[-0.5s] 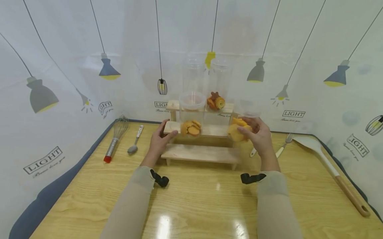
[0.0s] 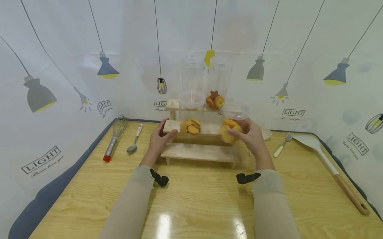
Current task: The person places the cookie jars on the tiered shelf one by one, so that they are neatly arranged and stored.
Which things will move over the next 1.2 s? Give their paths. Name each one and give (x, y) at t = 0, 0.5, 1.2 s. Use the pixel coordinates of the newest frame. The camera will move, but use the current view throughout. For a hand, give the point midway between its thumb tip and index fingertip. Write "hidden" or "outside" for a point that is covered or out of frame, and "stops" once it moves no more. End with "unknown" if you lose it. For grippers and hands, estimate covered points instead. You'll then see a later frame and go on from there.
clear jar of round cookies: (233, 125) (227, 124) (223, 121)

